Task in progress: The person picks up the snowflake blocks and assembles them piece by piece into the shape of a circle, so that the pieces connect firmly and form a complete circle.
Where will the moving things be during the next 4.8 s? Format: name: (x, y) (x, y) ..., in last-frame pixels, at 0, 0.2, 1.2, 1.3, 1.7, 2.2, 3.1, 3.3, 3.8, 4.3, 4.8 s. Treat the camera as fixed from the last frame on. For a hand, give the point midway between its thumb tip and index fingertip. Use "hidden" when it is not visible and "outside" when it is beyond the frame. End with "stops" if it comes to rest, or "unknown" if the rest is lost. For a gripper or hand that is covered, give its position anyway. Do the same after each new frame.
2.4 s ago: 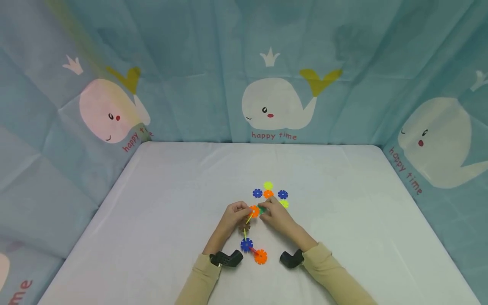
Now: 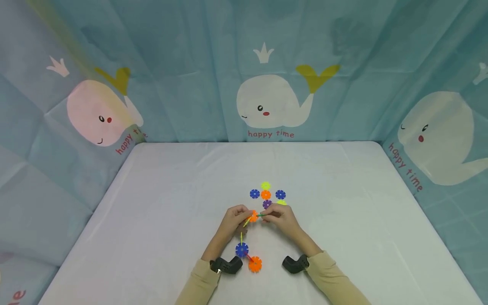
multicolored snowflake block chain: (242, 232) (241, 231) (253, 228) (249, 228) (247, 227) (248, 227) (248, 228) (248, 228) (250, 232) stops
green snowflake block: (261, 215) (261, 215) (262, 205) (260, 205) (260, 206) (261, 207) (261, 208) (261, 208) stops
right hand: (259, 219) (259, 218) (266, 203) (265, 205) (263, 213) (264, 215) (268, 206) (268, 206) (267, 205) stops

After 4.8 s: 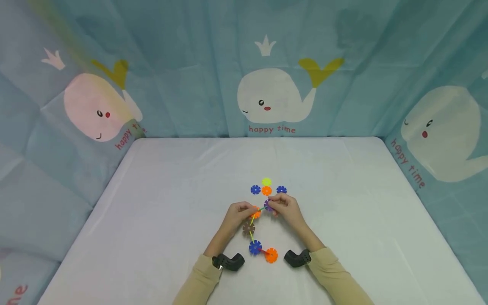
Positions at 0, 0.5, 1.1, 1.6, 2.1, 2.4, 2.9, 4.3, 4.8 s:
multicolored snowflake block chain: (249, 230) (249, 228) (252, 228) (255, 231) (254, 232) (253, 233) (252, 236) (249, 243) (248, 243)
green snowflake block: (262, 209) (261, 207) (259, 205) (258, 208) (259, 209) (259, 208) (257, 212) (253, 216) (248, 217)
purple snowflake block: (268, 205) (269, 202) (263, 199) (263, 201) (264, 202) (264, 201) (263, 204) (258, 209) (254, 210)
neon yellow snowflake block: (282, 201) (282, 201) (282, 205) (281, 203) (276, 196) (276, 199) (273, 203) (266, 208) (263, 208)
right hand: (265, 204) (279, 198) (277, 206) (275, 204) (270, 199) (271, 202) (269, 206) (263, 212) (260, 209)

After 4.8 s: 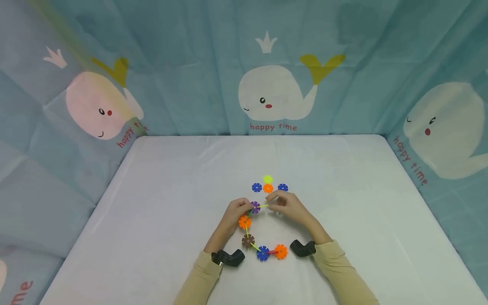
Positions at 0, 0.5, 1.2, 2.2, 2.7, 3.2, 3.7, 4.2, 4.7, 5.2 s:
blue snowflake block: (257, 187) (257, 187) (266, 204) (275, 203) (271, 203) (272, 202) (271, 203) stops
right hand: (262, 207) (251, 207) (257, 207) (268, 206) (267, 203) (269, 202) (268, 203) stops

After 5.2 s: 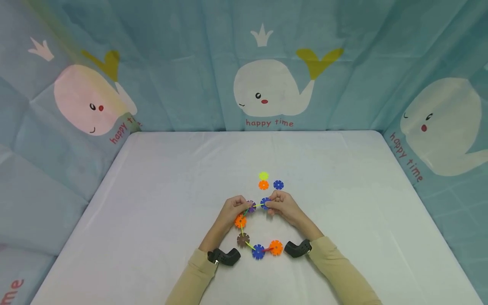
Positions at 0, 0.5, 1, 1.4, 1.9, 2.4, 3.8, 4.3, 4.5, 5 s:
multicolored snowflake block chain: (243, 241) (245, 246) (247, 249) (244, 248) (244, 249) (251, 246) (261, 247) stops
green snowflake block: (246, 213) (243, 220) (241, 224) (237, 223) (238, 224) (241, 223) (245, 227) (246, 225) stops
purple snowflake block: (250, 207) (248, 212) (244, 217) (240, 215) (241, 217) (242, 215) (245, 219) (244, 216) stops
neon yellow snowflake block: (258, 206) (255, 208) (250, 207) (246, 207) (247, 208) (247, 206) (249, 210) (249, 207) stops
blue snowflake block: (265, 203) (261, 204) (257, 202) (252, 202) (255, 203) (252, 199) (255, 204) (254, 200) stops
orange snowflake block: (264, 185) (264, 185) (264, 185) (265, 191) (269, 198) (267, 202) (264, 203) (262, 199) stops
right hand: (264, 204) (259, 203) (261, 193) (263, 196) (264, 199) (264, 205) (260, 207) (266, 195) (272, 191) (276, 189)

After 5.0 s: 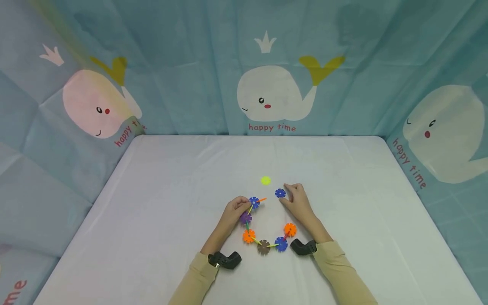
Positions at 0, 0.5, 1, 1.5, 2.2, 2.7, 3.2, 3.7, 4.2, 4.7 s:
multicolored snowflake block chain: (263, 247) (265, 247) (266, 248) (267, 249) (266, 249) (267, 245) (280, 231) (287, 230) (284, 236) (288, 236)
green snowflake block: (247, 227) (248, 227) (249, 229) (250, 230) (248, 232) (248, 227) (256, 228) (264, 233) (260, 240) (264, 243)
purple snowflake block: (246, 218) (247, 218) (248, 220) (248, 222) (247, 223) (246, 219) (250, 221) (256, 228) (252, 235) (257, 239)
neon yellow snowflake block: (249, 209) (251, 209) (252, 211) (252, 213) (251, 214) (249, 210) (251, 212) (254, 220) (251, 226) (253, 230)
blue snowflake block: (254, 202) (255, 203) (257, 204) (258, 206) (256, 208) (252, 202) (253, 204) (254, 211) (252, 218) (253, 222)
orange snowflake block: (262, 200) (263, 200) (264, 202) (266, 205) (263, 208) (259, 198) (258, 198) (256, 204) (256, 210) (257, 213)
blue snowflake block: (280, 193) (278, 195) (273, 200) (273, 203) (271, 206) (266, 194) (263, 192) (261, 197) (262, 203) (262, 207)
right hand: (278, 193) (276, 197) (272, 202) (272, 205) (270, 207) unknown

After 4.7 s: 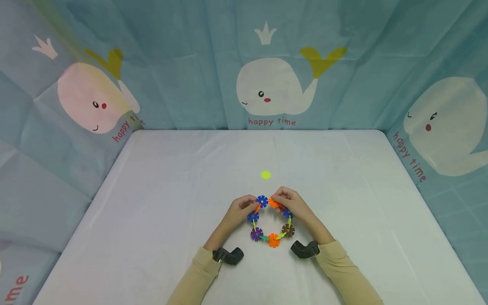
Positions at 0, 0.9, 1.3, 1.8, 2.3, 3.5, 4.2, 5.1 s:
multicolored snowflake block chain: (288, 230) (277, 243) (277, 242) (271, 254) (270, 254) (272, 254) (271, 247) (283, 239)
green snowflake block: (265, 238) (253, 240) (253, 239) (247, 243) (247, 242) (248, 243) (246, 241) (258, 240)
purple snowflake block: (257, 234) (246, 232) (246, 231) (242, 234) (243, 232) (243, 234) (240, 232) (250, 234)
neon yellow snowflake block: (254, 225) (246, 224) (246, 223) (244, 226) (245, 224) (246, 225) (243, 224) (249, 225)
neon yellow snowflake block: (266, 175) (265, 176) (273, 191) (272, 207) (273, 204) (269, 205) (269, 208) (271, 204)
right hand: (268, 199) (267, 181) (270, 194) (262, 209) (267, 205) (266, 210) (278, 217) (276, 203)

